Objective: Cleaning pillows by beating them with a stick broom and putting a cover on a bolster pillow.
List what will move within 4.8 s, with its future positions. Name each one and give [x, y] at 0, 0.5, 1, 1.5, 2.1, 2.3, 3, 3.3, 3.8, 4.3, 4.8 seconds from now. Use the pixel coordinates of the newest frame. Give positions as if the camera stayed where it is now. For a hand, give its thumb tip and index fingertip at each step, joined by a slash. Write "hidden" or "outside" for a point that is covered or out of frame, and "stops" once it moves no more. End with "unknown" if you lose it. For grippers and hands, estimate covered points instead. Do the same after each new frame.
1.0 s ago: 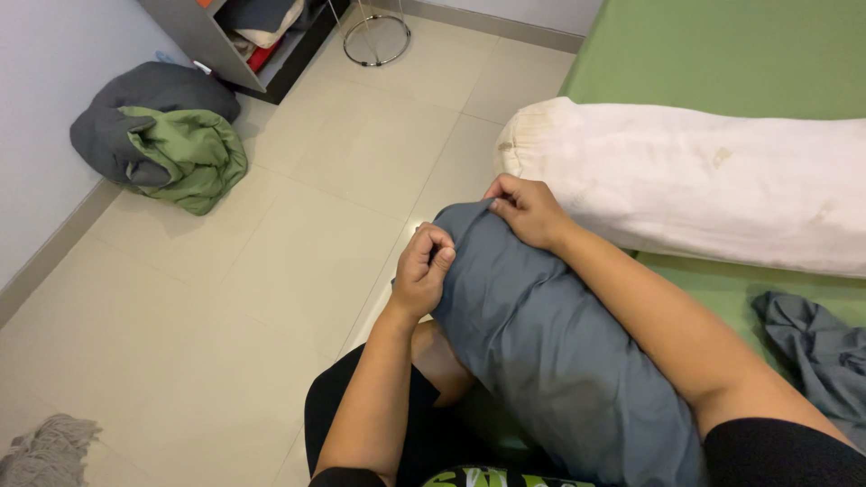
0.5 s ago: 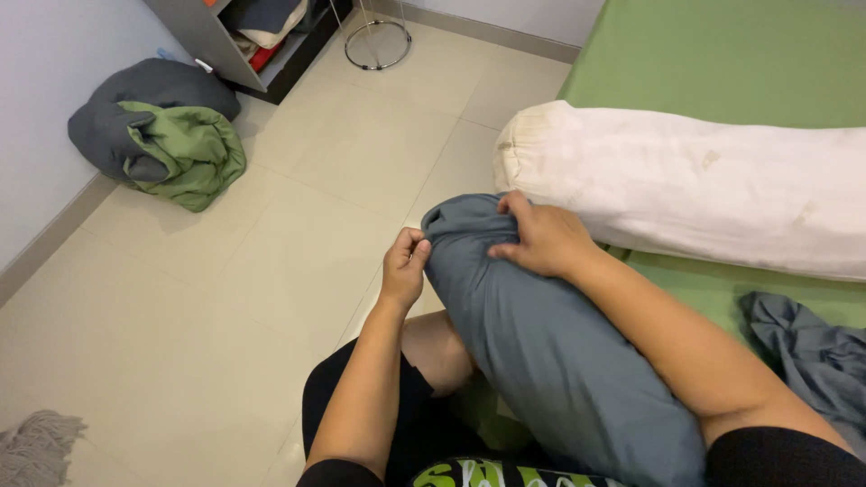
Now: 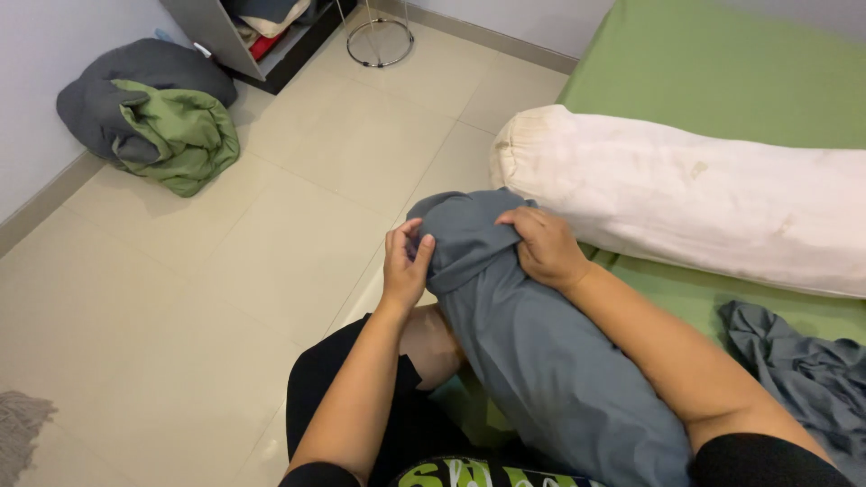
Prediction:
bolster pillow in gray cover: [558, 354] [553, 364] [551, 357] [557, 357] [579, 368] [571, 357] [575, 369] [569, 365] [619, 373] [678, 330] [640, 271]
left hand: [429, 237]/[423, 226] [471, 238]/[465, 241] [426, 259]/[423, 251] [456, 276]/[448, 285] [473, 299]/[462, 298] [459, 271]/[450, 256] [490, 339]/[469, 326] [459, 293]/[436, 300] [495, 207]/[490, 184] [420, 212]/[432, 198] [447, 253]/[444, 230]
right hand: [524, 237]/[501, 223] [504, 252]/[489, 210] [489, 226]/[483, 195] [489, 218]/[483, 211] [511, 270]/[531, 241] [510, 258]/[506, 229] [501, 239]/[524, 243] [509, 239]/[518, 245] [639, 308]/[637, 309] [633, 327]/[623, 254] [558, 353]/[549, 326]

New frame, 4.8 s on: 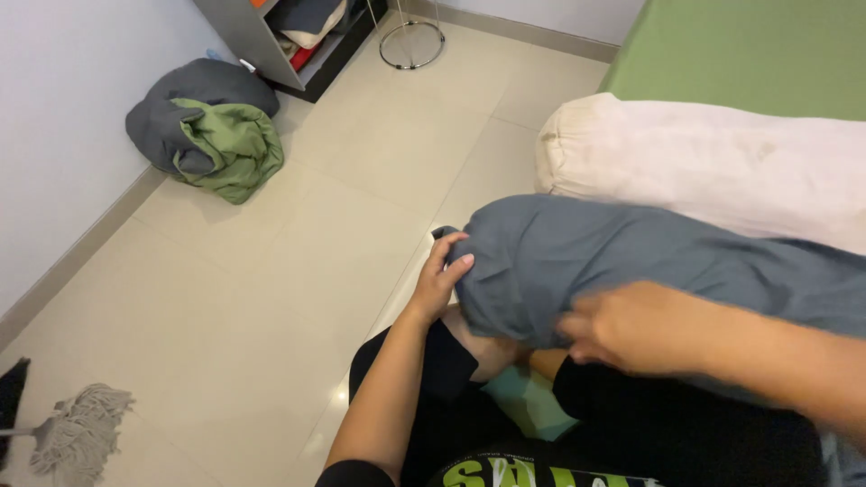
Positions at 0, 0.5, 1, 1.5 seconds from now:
bolster pillow in gray cover: [670, 271] [687, 304] [679, 304] [680, 308]
left hand: [471, 260]/[467, 238] [476, 243]/[467, 235] [493, 230]/[486, 233] [499, 234]/[492, 232]
right hand: [586, 357]/[576, 330] [536, 272]/[537, 231] [540, 291]/[563, 231] [541, 260]/[528, 225]

